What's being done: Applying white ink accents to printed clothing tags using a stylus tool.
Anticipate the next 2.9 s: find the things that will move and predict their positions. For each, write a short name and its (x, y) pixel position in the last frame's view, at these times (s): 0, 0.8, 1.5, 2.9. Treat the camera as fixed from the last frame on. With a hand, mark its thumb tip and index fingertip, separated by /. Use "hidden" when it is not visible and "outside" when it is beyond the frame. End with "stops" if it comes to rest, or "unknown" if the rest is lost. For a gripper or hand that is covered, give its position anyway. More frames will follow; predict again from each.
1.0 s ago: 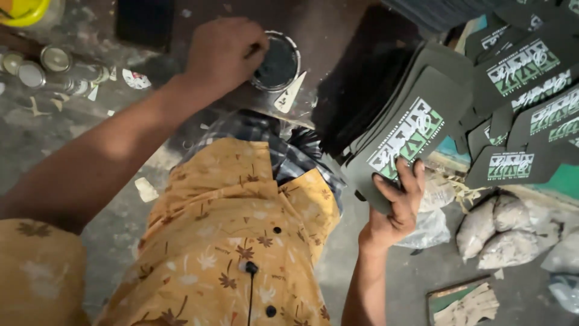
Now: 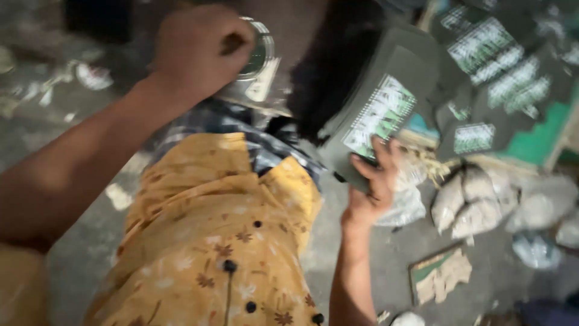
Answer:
dark printed clothing tag: (380, 118) (366, 129) (362, 129) (372, 131)
left hand: (244, 48)/(240, 44) (374, 105)/(376, 100) (371, 107)/(369, 106) (396, 105)/(391, 105)
right hand: (353, 166)/(354, 159) (327, 181)/(333, 175) (325, 182)/(331, 176) (330, 185)/(332, 175)

